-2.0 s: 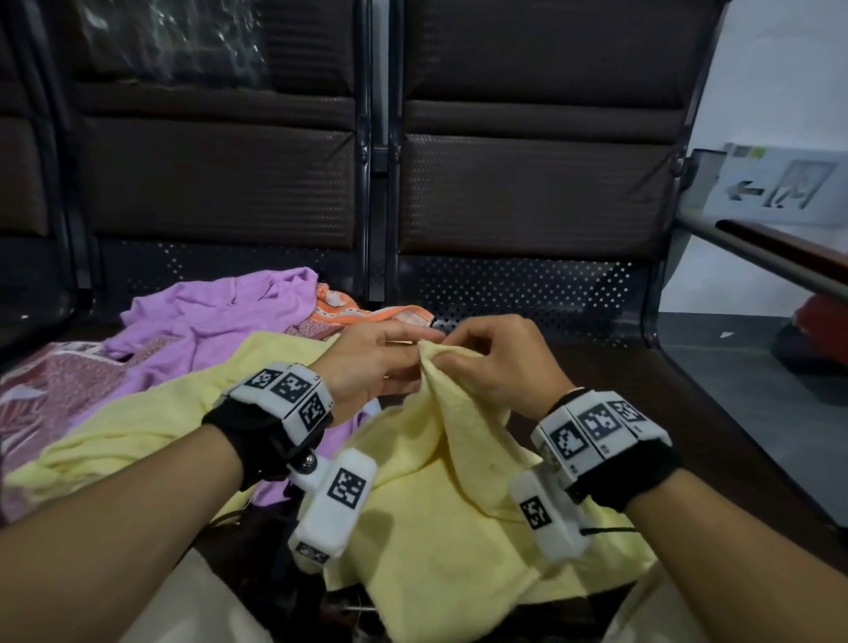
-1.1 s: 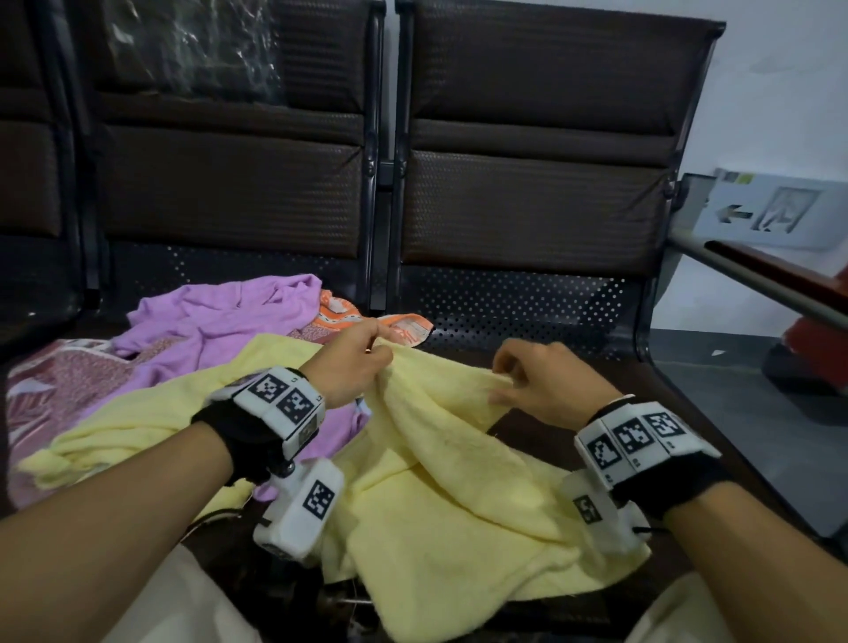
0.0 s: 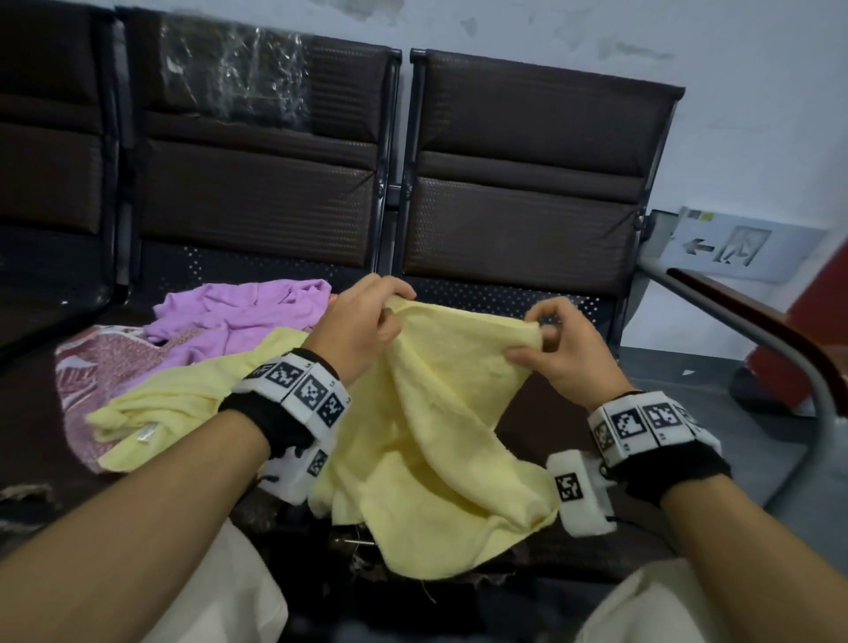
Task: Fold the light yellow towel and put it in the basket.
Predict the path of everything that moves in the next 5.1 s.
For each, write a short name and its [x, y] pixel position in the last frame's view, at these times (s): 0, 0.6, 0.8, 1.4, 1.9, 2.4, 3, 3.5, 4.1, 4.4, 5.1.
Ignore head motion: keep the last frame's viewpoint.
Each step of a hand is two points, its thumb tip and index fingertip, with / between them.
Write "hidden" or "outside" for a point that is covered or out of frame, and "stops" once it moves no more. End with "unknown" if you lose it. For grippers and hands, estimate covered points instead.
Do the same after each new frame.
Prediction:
light yellow towel: [435, 431] [457, 252] [471, 216] [479, 488] [462, 439] [466, 445] [468, 451] [460, 438] [458, 409] [533, 385] outside
left hand: [386, 312]/[412, 292] [402, 124]/[412, 124] [401, 162]/[417, 159] [414, 436]/[434, 430] [409, 374]/[417, 366] [450, 457]/[451, 445] [418, 440]/[419, 445] [413, 417]/[403, 415] [479, 402]/[462, 324] [515, 409]/[513, 379] outside
right hand: [505, 355]/[521, 328] [557, 132]/[551, 160] [562, 184]/[553, 204] [555, 438]/[549, 444] [510, 397]/[515, 400] [512, 492]/[488, 460] [518, 488]/[505, 457] [505, 435]/[517, 438] [491, 367]/[494, 353] [570, 311]/[569, 292] outside

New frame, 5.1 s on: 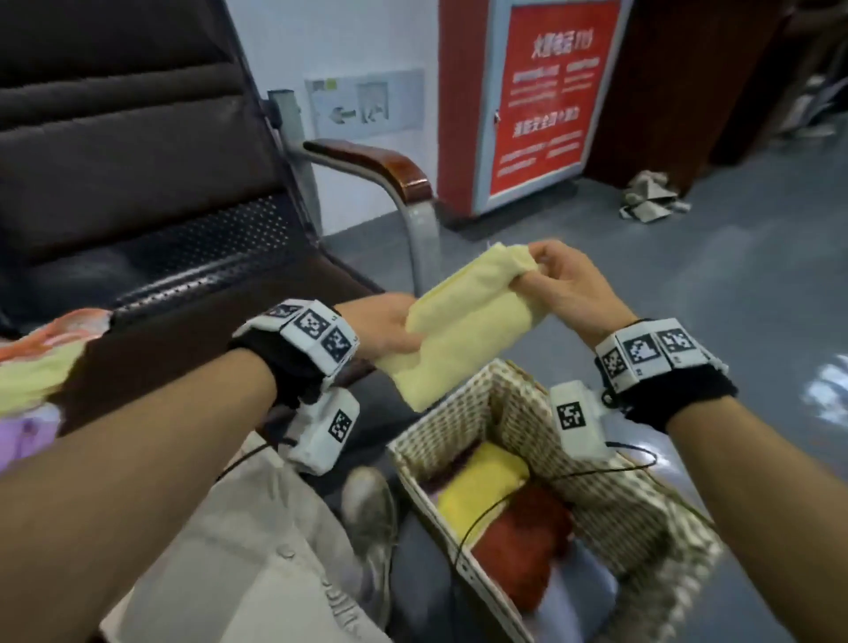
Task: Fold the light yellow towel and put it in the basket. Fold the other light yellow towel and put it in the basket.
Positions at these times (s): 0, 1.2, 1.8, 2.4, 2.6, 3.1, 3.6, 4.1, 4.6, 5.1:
light yellow towel: [464, 325] [568, 600] hidden hidden hidden hidden hidden hidden hidden hidden
light yellow towel: [33, 378] [33, 378] [33, 378] [33, 378] outside outside [28, 330] [57, 420] [123, 422] [31, 416]
left hand: [423, 346]/[430, 338] [492, 476]/[500, 482] [63, 293]/[73, 295] outside outside outside [25, 345]/[21, 373] [87, 354]/[77, 373] [156, 400]/[178, 383] [102, 333]/[86, 352]
right hand: [513, 280]/[512, 269] [565, 470]/[571, 479] [169, 279]/[167, 287] outside outside outside [116, 202]/[110, 223] [158, 371]/[182, 365] [231, 375]/[226, 371] [132, 288]/[125, 301]

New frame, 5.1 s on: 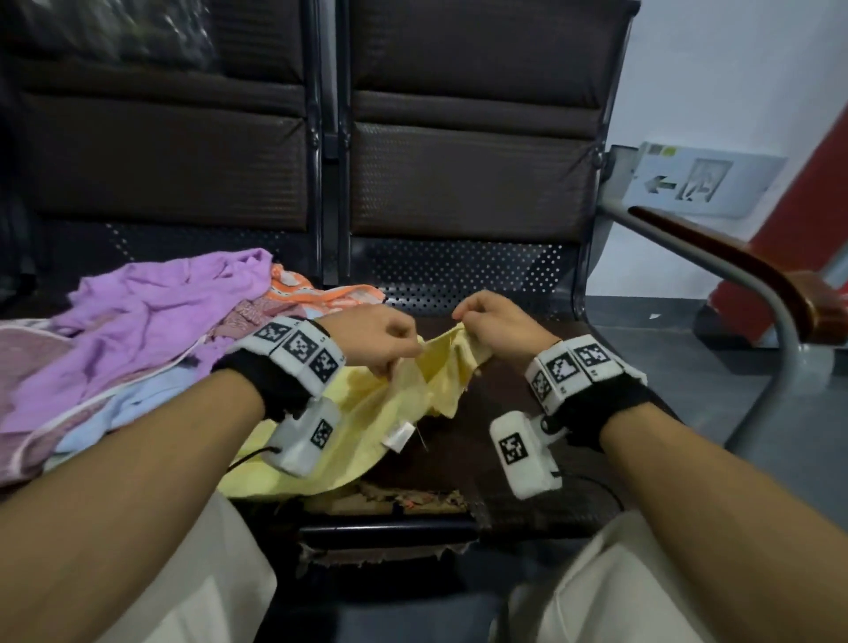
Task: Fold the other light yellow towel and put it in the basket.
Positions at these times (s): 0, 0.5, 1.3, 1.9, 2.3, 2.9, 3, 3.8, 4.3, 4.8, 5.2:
light yellow towel: [364, 418] [317, 357] [310, 334] [307, 343] [308, 352] [311, 353] [308, 349] [308, 375] [336, 394] [382, 263] [370, 321]
left hand: [427, 348]/[407, 359] [325, 272]/[348, 259] [335, 292]/[338, 297] [341, 278]/[353, 289] [361, 260]/[371, 292] [362, 280]/[364, 285] [346, 270]/[352, 276] [241, 263]/[245, 265] [273, 266]/[284, 277] [179, 60]/[200, 75] [231, 163]/[241, 173]
right hand: [463, 312]/[452, 322] [390, 277]/[389, 262] [402, 245]/[418, 266] [367, 267]/[370, 279] [363, 287]/[361, 292] [355, 280]/[364, 288] [359, 284]/[379, 294] [471, 359]/[465, 344] [491, 313]/[496, 322] [609, 111]/[612, 119] [576, 175]/[573, 196]

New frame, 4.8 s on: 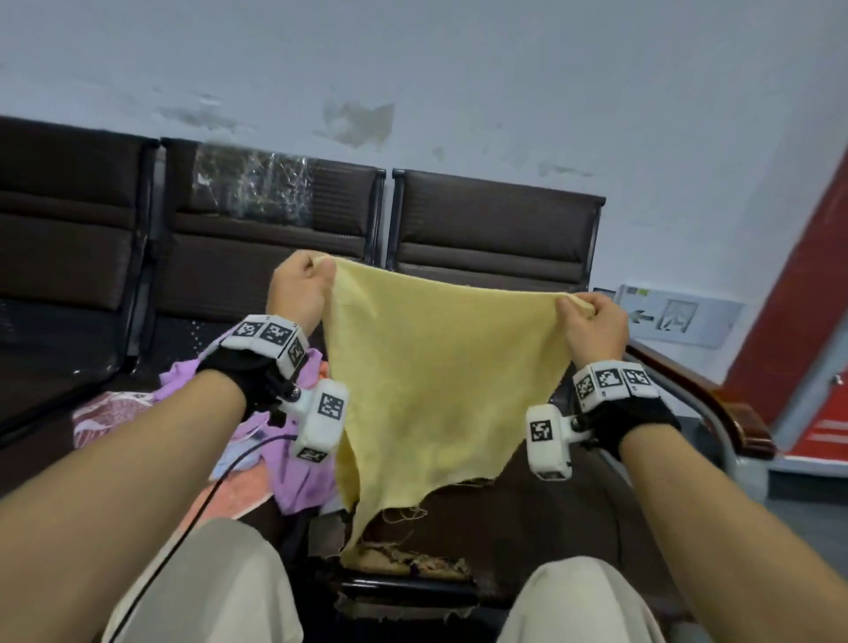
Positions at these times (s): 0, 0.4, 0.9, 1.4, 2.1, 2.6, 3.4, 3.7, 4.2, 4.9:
light yellow towel: [437, 384] [426, 419] [420, 463] [417, 470] [422, 481] [418, 476] [429, 415] [431, 346] [439, 459] [437, 496]
left hand: [327, 263]/[334, 268] [334, 307]/[339, 313] [367, 367]/[371, 371] [405, 391]/[410, 398] [419, 408]/[426, 416] [384, 393]/[384, 411] [393, 291]/[400, 306] [391, 234]/[398, 248] [390, 405]/[396, 420] [396, 419]/[396, 430]
right hand: [563, 295]/[566, 298] [549, 325]/[548, 338] [476, 384]/[466, 382] [429, 403]/[432, 408] [418, 413]/[424, 417] [447, 439]/[450, 436] [484, 333]/[472, 331] [495, 263]/[485, 263] [493, 431]/[493, 427] [472, 441]/[478, 444]

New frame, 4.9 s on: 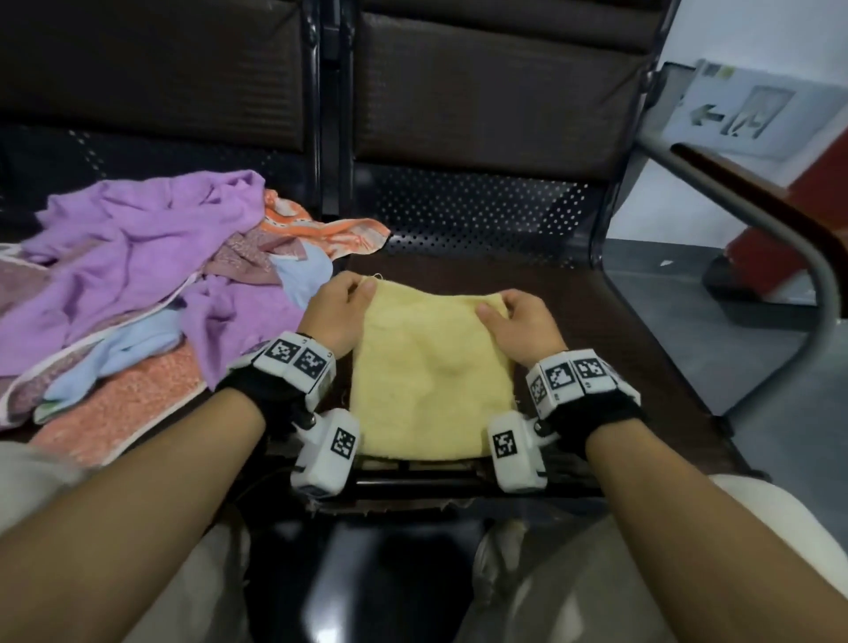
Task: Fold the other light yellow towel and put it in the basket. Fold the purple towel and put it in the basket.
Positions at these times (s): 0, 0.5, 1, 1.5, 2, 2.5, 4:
light yellow towel: [431, 371] [423, 383] [440, 385] [426, 368] [437, 385] [446, 309] outside
left hand: [371, 277]/[373, 290] [395, 351]/[402, 333] [400, 392]/[402, 390] [376, 350]/[377, 351] [397, 372]/[409, 347] [457, 326]/[461, 281] outside
right hand: [478, 303]/[485, 304] [462, 445]/[448, 393] [469, 455]/[459, 394] [473, 338]/[471, 318] [454, 347]/[478, 346] [465, 283]/[482, 227] outside

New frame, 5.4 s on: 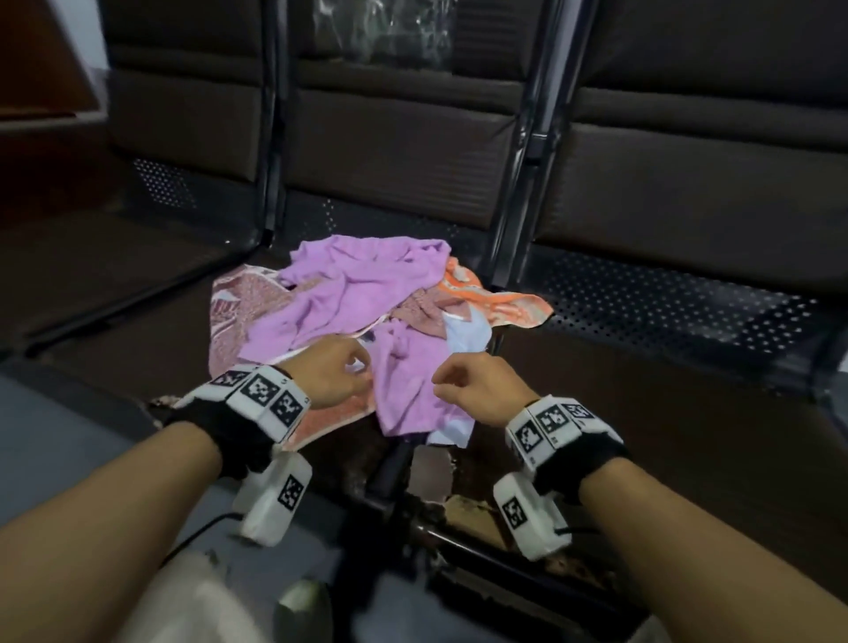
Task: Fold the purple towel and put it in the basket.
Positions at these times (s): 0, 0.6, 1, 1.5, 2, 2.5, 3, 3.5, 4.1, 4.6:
purple towel: [344, 292] [346, 291] [344, 289] [361, 319] [387, 315] [496, 370] [513, 371] [535, 425] [514, 393] [536, 409]
maroon and white patterned towel: [241, 312] [241, 312] [250, 309] [258, 329] [257, 332] [320, 343] stops
left hand: [365, 383]/[366, 375] [349, 340]/[350, 340] [310, 343]/[330, 347] [361, 412]/[376, 396] [402, 343]/[380, 356] [528, 270]/[564, 292] [454, 251]/[470, 269] [537, 370]/[556, 349] [494, 278]/[506, 297] [526, 339]/[528, 319]
right hand: [438, 390]/[434, 386] [424, 401]/[422, 391] [401, 385]/[401, 379] [403, 391]/[387, 369] [433, 321]/[435, 321] [538, 416]/[562, 389] [702, 334]/[687, 334] [603, 381]/[587, 370] [626, 416]/[628, 420] [636, 390]/[650, 367]

